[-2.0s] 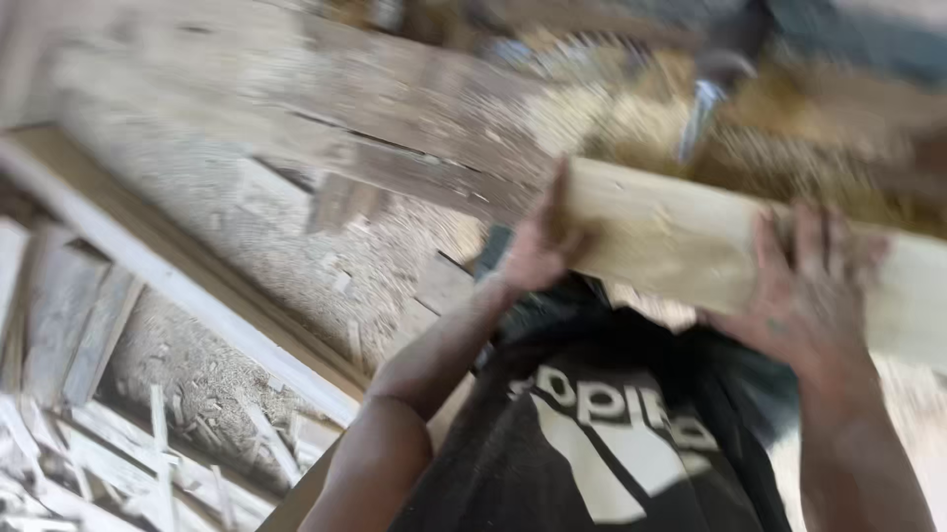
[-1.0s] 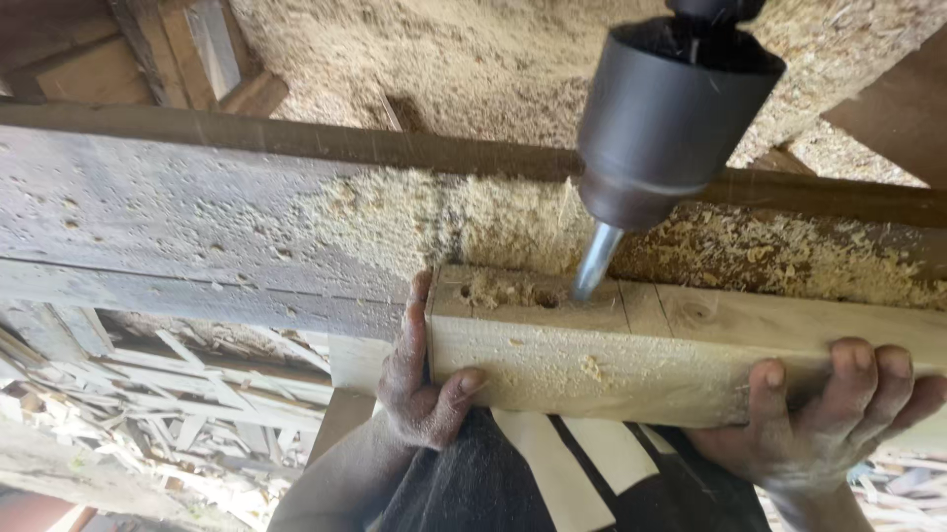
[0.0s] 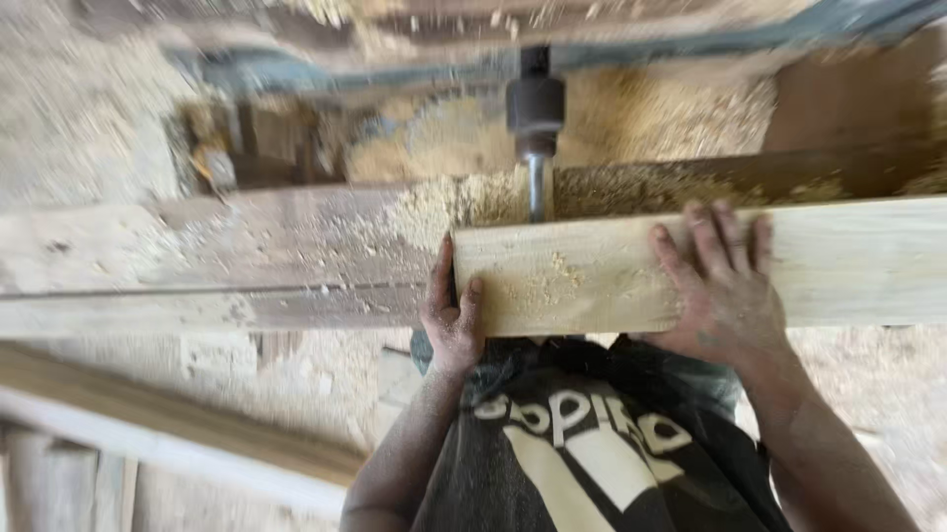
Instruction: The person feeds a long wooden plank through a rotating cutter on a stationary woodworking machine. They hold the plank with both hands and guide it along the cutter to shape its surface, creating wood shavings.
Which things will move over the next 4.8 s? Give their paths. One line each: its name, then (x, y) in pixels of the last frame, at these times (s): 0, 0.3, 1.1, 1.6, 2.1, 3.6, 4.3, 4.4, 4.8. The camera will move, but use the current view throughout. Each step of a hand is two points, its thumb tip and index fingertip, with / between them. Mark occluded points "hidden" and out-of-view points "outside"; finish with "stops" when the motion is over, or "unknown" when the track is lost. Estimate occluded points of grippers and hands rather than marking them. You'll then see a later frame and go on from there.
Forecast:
long pale wooden plank: (703, 269) (767, 253) (772, 248) (765, 250) (761, 251) (747, 268) (802, 270) (802, 270) (711, 280)
left hand: (473, 282)/(444, 241) (472, 255)/(443, 216) (468, 244)/(441, 206) (472, 248)/(443, 208) (473, 249)/(444, 209) (473, 251)/(444, 213) (474, 246)/(447, 205) stops
right hand: (633, 350)/(661, 233) (629, 317)/(663, 230) (628, 311)/(656, 215) (631, 313)/(661, 224) (630, 314)/(663, 223) (471, 222)/(441, 156) (475, 217)/(458, 149) (477, 218)/(458, 147) (479, 214)/(461, 135)

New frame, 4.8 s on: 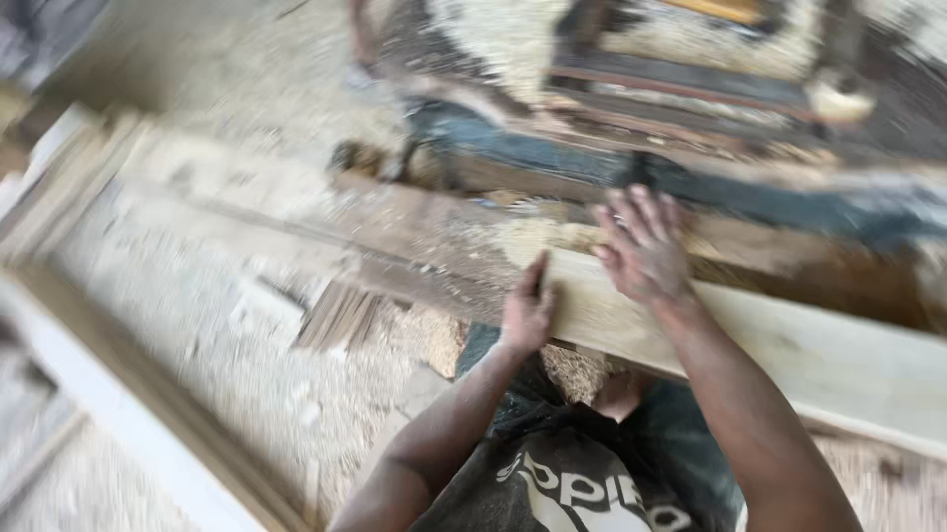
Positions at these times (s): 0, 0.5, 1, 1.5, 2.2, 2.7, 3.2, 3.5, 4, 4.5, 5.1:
long pale wooden plank: (747, 349) (704, 327) (732, 349) (694, 348) (697, 324) (805, 330) (755, 362) (879, 385) (868, 345) (842, 332) (850, 331)
left hand: (558, 279)/(543, 244) (563, 281)/(547, 245) (553, 307)/(539, 268) (536, 330)/(527, 295) (543, 301)/(544, 273) (570, 260)/(552, 223) (555, 302)/(537, 258) (525, 305)/(523, 274) (519, 264)/(527, 234) (522, 263)/(526, 235) (582, 241)/(575, 223)
right hand: (584, 240)/(587, 192) (593, 255)/(613, 205) (691, 432)/(724, 333) (686, 445)/(725, 354) (682, 412)/(720, 325) (674, 363)/(709, 267) (664, 402)/(697, 314) (653, 400)/(692, 316) (665, 390)/(697, 308) (669, 390)/(697, 301) (677, 359)/(716, 266)

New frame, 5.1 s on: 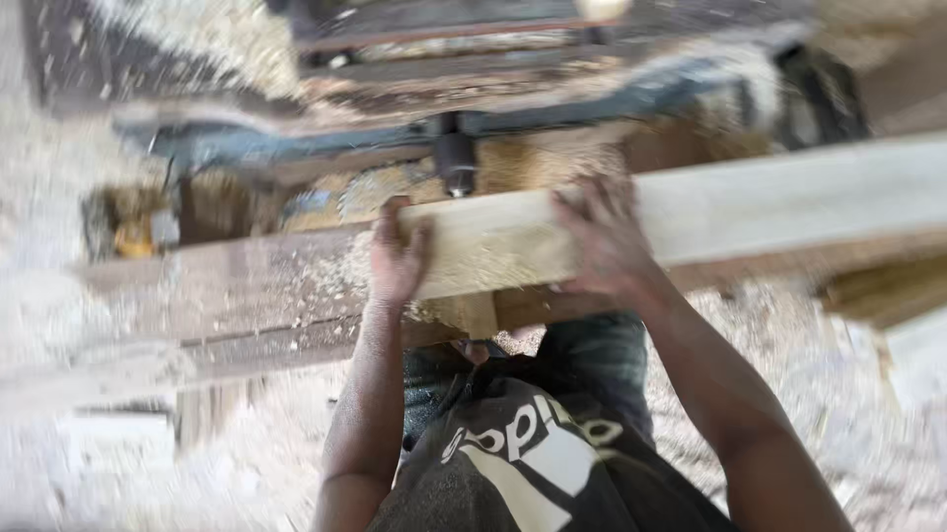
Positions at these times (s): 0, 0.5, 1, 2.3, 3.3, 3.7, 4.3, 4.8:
long pale wooden plank: (673, 216) (575, 300) (564, 291) (566, 236) (558, 297) (552, 300) (549, 297) (550, 268)
left hand: (425, 221)/(410, 202) (439, 351)/(403, 312) (407, 367)/(389, 325) (391, 264)/(367, 228) (404, 378)/(382, 339) (393, 386)/(375, 350) (391, 370)/(372, 341) (384, 330)/(366, 301)
right hand: (555, 293)/(555, 194) (568, 375)/(579, 291) (572, 374)/(577, 287) (555, 319)/(549, 215) (552, 378)/(560, 283) (549, 374)/(560, 285) (547, 371)/(558, 284) (528, 350)/(537, 247)

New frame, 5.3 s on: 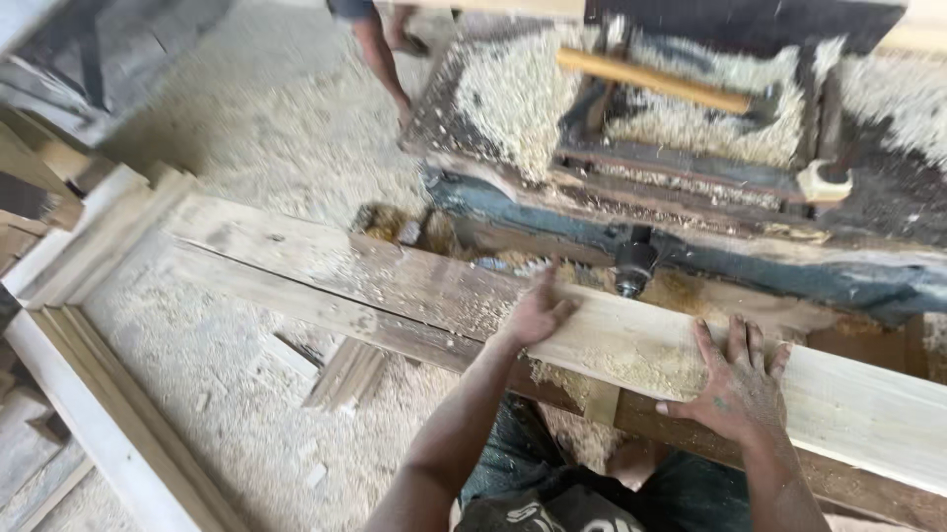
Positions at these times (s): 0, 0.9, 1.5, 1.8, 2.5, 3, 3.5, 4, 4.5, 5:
long pale wooden plank: (740, 378) outside (833, 421) (700, 388) (685, 377) (723, 373) outside (937, 467) (870, 473) (811, 420)
left hand: (587, 298)/(569, 258) (539, 352)/(535, 327) (514, 355)/(524, 338) (517, 354)/(535, 341) (512, 342)/(530, 336) (559, 325)/(543, 292) (581, 283)/(580, 268) (562, 330)/(560, 321) (542, 390)/(525, 345) (545, 337)/(532, 308)
right hand: (649, 411)/(688, 312) (648, 457)/(691, 363) (661, 440)/(689, 385) (663, 458)/(693, 409) (671, 463)/(695, 415) (648, 439)/(697, 342) (641, 406)/(689, 307) (637, 465)/(683, 356) (634, 485)/(691, 393) (640, 440)/(682, 351)

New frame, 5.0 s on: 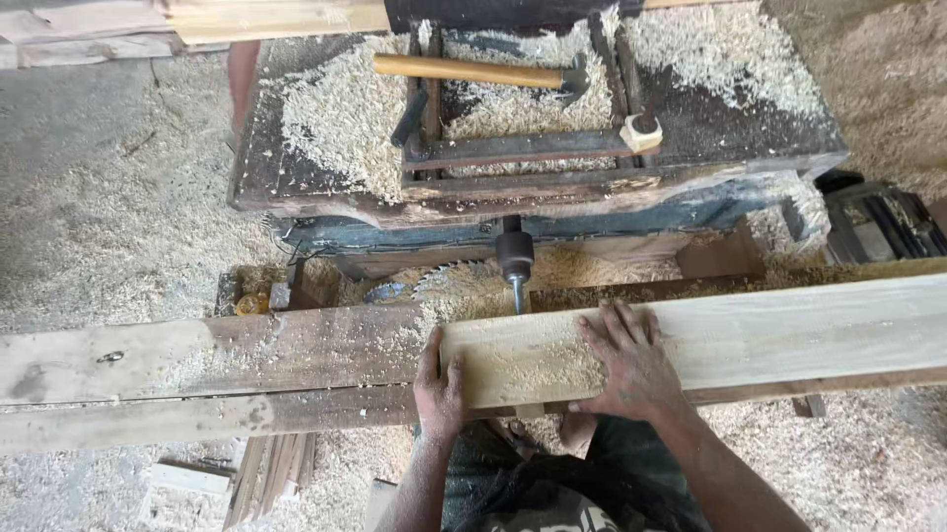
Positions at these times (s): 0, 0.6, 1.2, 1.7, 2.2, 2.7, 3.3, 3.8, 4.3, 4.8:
long pale wooden plank: (695, 340) (680, 319) (608, 321) (667, 360) (704, 384) (615, 379) (592, 356) (605, 383) (600, 340) (607, 354)
left hand: (456, 354)/(435, 328) (431, 352)/(425, 324) (457, 330)/(427, 302) (472, 369)/(444, 343) (459, 436)/(425, 402) (457, 431)/(425, 408) (464, 415)/(423, 390) (472, 421)/(433, 401) (458, 361)/(430, 345) (459, 404)/(436, 378)
right hand: (574, 413)/(581, 317) (568, 393)/(591, 333) (573, 359)/(602, 306) (575, 394)/(611, 320) outside (610, 455)/(614, 349) (609, 433)/(607, 337) (633, 458)/(631, 371) (614, 415)/(609, 310) (603, 431)/(602, 337)

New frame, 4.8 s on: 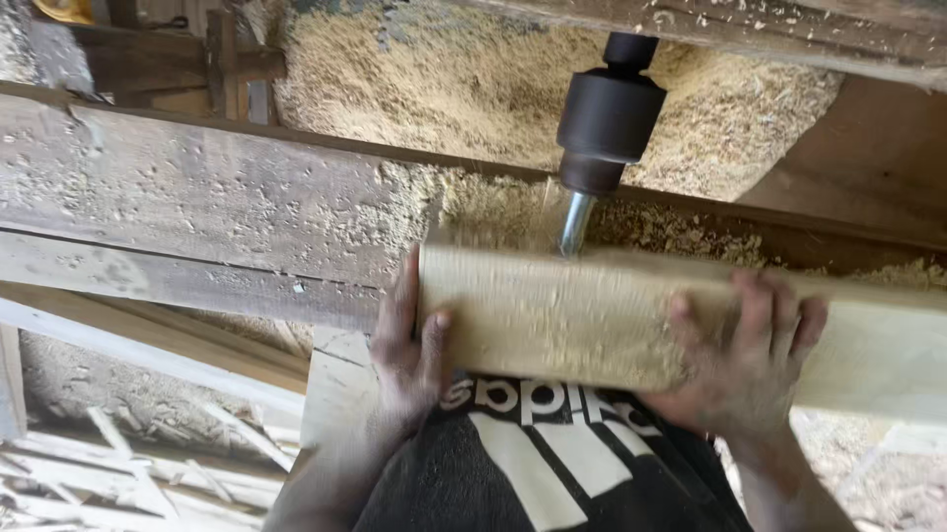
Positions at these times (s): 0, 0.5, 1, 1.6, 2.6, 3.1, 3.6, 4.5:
long pale wooden plank: (681, 328) (762, 285) (778, 302) (941, 320) outside outside outside outside
left hand: (435, 312)/(404, 261) (463, 166)/(469, 129) (467, 171)/(468, 156) (485, 119)/(482, 99) (463, 200)/(469, 174) (460, 203)/(468, 165) (446, 195)/(459, 165) (458, 196)/(458, 156)
right hand: (615, 392)/(688, 290) (623, 332)/(697, 212) (615, 336)/(671, 229) (622, 297)/(684, 169) (600, 355)/(662, 242) (602, 368)/(673, 247) (602, 342)/(663, 231) (602, 352)/(667, 231)

